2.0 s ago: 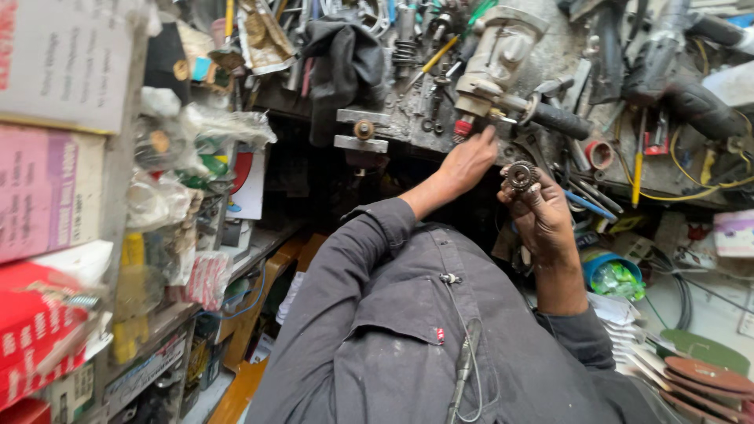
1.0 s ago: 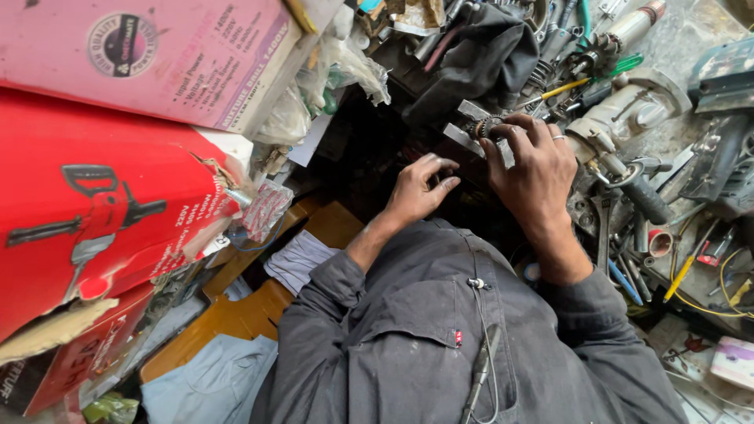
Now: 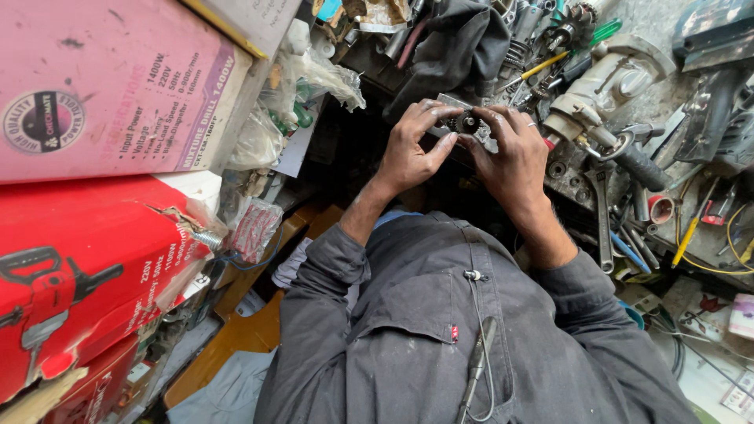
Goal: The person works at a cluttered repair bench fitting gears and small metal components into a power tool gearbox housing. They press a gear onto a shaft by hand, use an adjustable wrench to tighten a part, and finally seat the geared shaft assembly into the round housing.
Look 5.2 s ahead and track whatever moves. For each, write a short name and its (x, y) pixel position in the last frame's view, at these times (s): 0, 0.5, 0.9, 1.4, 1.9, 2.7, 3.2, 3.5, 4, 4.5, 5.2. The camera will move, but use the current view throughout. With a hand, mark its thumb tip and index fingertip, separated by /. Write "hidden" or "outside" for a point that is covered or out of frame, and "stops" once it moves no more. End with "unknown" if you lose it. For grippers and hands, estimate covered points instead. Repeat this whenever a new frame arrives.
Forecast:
left hand: (453, 138)/(459, 111) (458, 116)/(457, 109) (459, 118)/(459, 111) (461, 114)/(464, 108) (463, 109)/(465, 105) (464, 108)/(470, 96) (470, 103)/(479, 93) (469, 109)/(475, 97) (481, 99)/(482, 94) (475, 92)/(477, 93) (481, 131)/(479, 93)
right hand: (462, 139)/(477, 111) (462, 136)/(477, 105) (460, 137)/(476, 108) (465, 132)/(481, 105) (473, 132)/(485, 104) (486, 110)/(483, 104) (484, 120)/(484, 116) (485, 113)/(484, 111) (477, 126)/(482, 127) (479, 122)/(491, 106) (488, 116)/(485, 104)

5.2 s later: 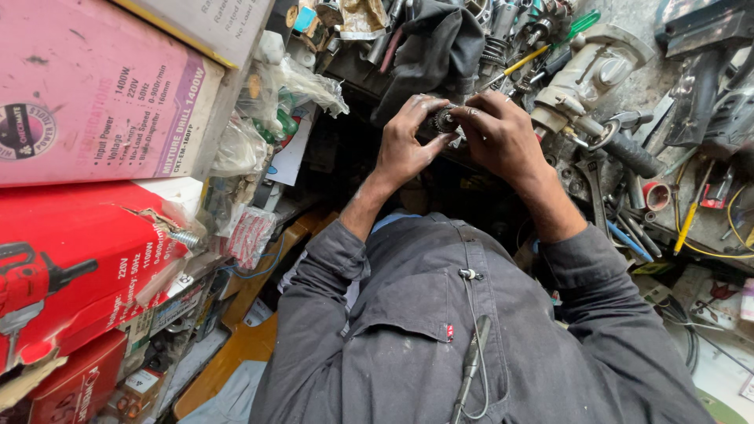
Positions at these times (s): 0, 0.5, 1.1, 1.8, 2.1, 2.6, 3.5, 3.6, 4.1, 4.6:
small dark steel gear: (445, 120) (434, 115) (406, 142) (412, 151) (425, 148) (451, 126) stops
left hand: (454, 137)/(447, 101) (443, 131)/(432, 97) (421, 152)/(400, 129) (430, 162)/(404, 139) (445, 157)/(416, 137) (467, 139)/(436, 124) (459, 135)/(433, 123) (458, 135)/(432, 123) (444, 140)/(437, 110) (436, 120)/(435, 116)
right hand: (458, 122)/(453, 111) (504, 124)/(503, 115) (447, 125)/(447, 110) (463, 127)/(468, 115) (482, 137)/(482, 134) (468, 133)/(468, 122) (460, 127)/(460, 120) (459, 126)/(459, 119) (459, 128)/(461, 113) (456, 128)/(455, 117)

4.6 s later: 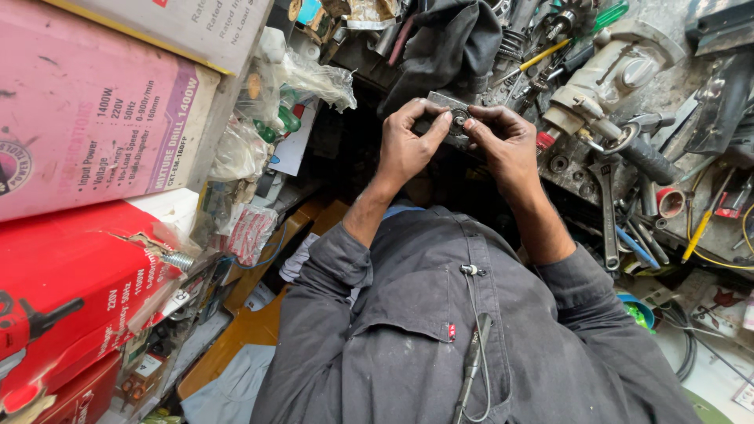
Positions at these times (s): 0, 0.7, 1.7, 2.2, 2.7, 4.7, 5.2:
dark grey cloth: (449, 49) (449, 49) (449, 49) (449, 49) (462, 36) outside outside
left hand: (447, 114)/(446, 110) (450, 120)/(452, 110) (436, 116)/(445, 94) (466, 137)/(443, 90) (456, 50)/(446, 40) outside unknown
right hand: (468, 122)/(468, 110) (468, 125)/(468, 113) (482, 135)/(478, 119) (556, 178)/(554, 168) (548, 173)/(548, 162) (556, 186)/(558, 176) (565, 190)/(567, 180)

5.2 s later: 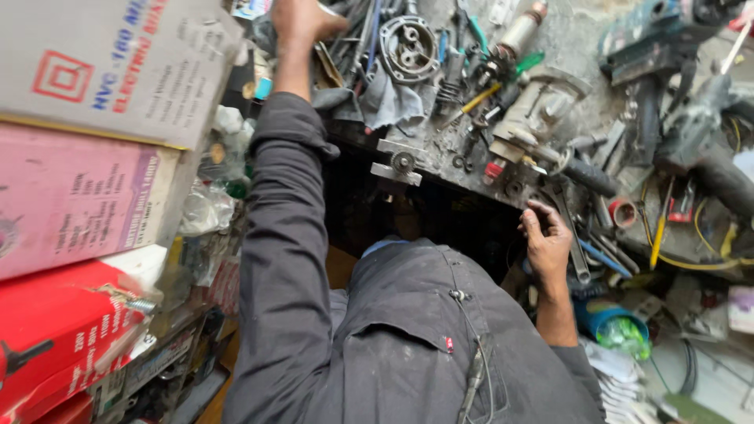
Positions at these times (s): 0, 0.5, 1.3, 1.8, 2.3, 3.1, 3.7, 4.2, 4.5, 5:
steel claw hammer: hidden hidden hidden hidden hidden hidden (638, 121) (455, 153) (434, 154) (440, 140)
silver gearbox housing with black side handle: (536, 114) (536, 114) (536, 114) (536, 114) (536, 114) (545, 110) (553, 115) (546, 120) stops
right hand: (526, 213)/(527, 204) (542, 211)/(542, 203) (534, 212)/(535, 204) (557, 211)/(560, 203) (616, 184)/(624, 177) (580, 149)/(606, 141) (615, 123)/(632, 120) (451, 171)/(450, 166) (435, 158)/(430, 149) (440, 156)/(438, 149)

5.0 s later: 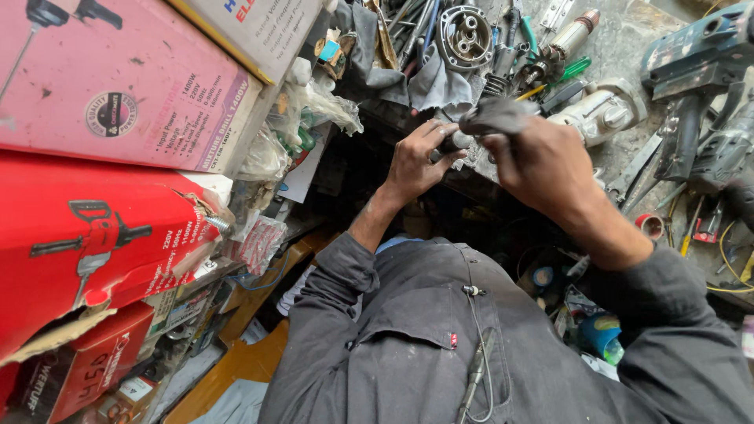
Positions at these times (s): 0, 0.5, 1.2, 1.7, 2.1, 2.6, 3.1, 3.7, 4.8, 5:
small dark steel gear: hidden hidden hidden hidden (443, 144) (443, 144) (443, 144) (443, 144) (459, 153) (481, 165)
steel gear shaft with brass-coloured collar: hidden hidden hidden hidden (440, 146) (440, 146) (440, 146) hidden (454, 153) (476, 166)
cylindrical steel socket: (455, 141) (453, 142) (452, 139) (447, 138) (422, 112) hidden hidden (406, 53) stops
steel claw hammer: (497, 120) (539, 102) (543, 87) (605, 106) (633, 152) (654, 205) (677, 220) (688, 218) (688, 213) (717, 231)
left hand: (464, 153)/(460, 124) (464, 156)/(459, 127) (461, 150)/(455, 125) (459, 154)/(454, 127) (441, 126)/(436, 105) (401, 66)/(393, 50) (395, 58)/(394, 30) (445, 146)/(438, 112) (461, 165)/(467, 138) (481, 179)/(491, 151)
right hand: (495, 135)/(493, 130) (506, 126)/(493, 121) (520, 126)/(510, 127) (567, 129)/(555, 143) (601, 163)/(585, 181) (626, 218)/(643, 198) (656, 235)/(664, 215) (656, 230)/(671, 210) (671, 229)/(690, 213) (658, 202)/(670, 194)

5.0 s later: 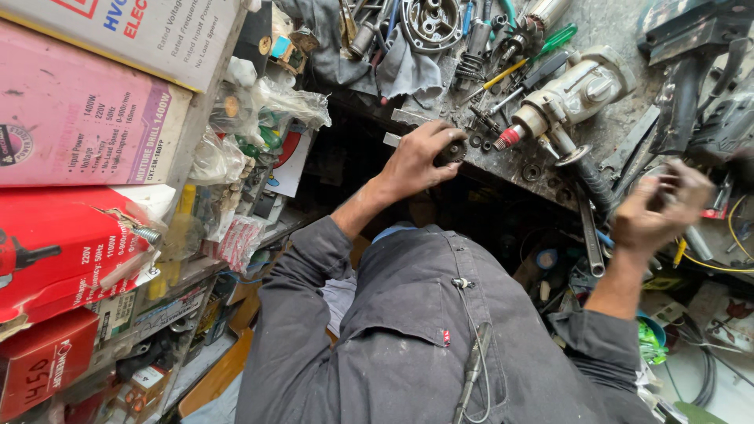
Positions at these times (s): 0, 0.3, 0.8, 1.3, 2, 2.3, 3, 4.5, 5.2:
small dark steel gear: (452, 151) (465, 163) (446, 176) (454, 177) (464, 184) (479, 187) (383, 157) (394, 153) (393, 125)
steel gear shaft with brass-coloured collar: (454, 151) (479, 175) (468, 185) (477, 186) (468, 180) (482, 183) (387, 156) (394, 151) (412, 132)
left hand: (455, 165)/(462, 135) (457, 182)/(467, 146) (436, 199)/(452, 154) (443, 198)/(461, 156) (468, 222)/(475, 163) (470, 232)/(474, 159) (395, 174)/(389, 127) (407, 168)/(400, 127) (406, 142)/(397, 98)
right hand: (652, 178)/(665, 169) (474, 196)/(489, 165) (469, 199)/(480, 175) (475, 199)/(486, 175) (487, 192)/(474, 175) (472, 196)/(462, 172) (477, 158)/(475, 142) (536, 166)/(542, 157) (508, 177)/(513, 167)

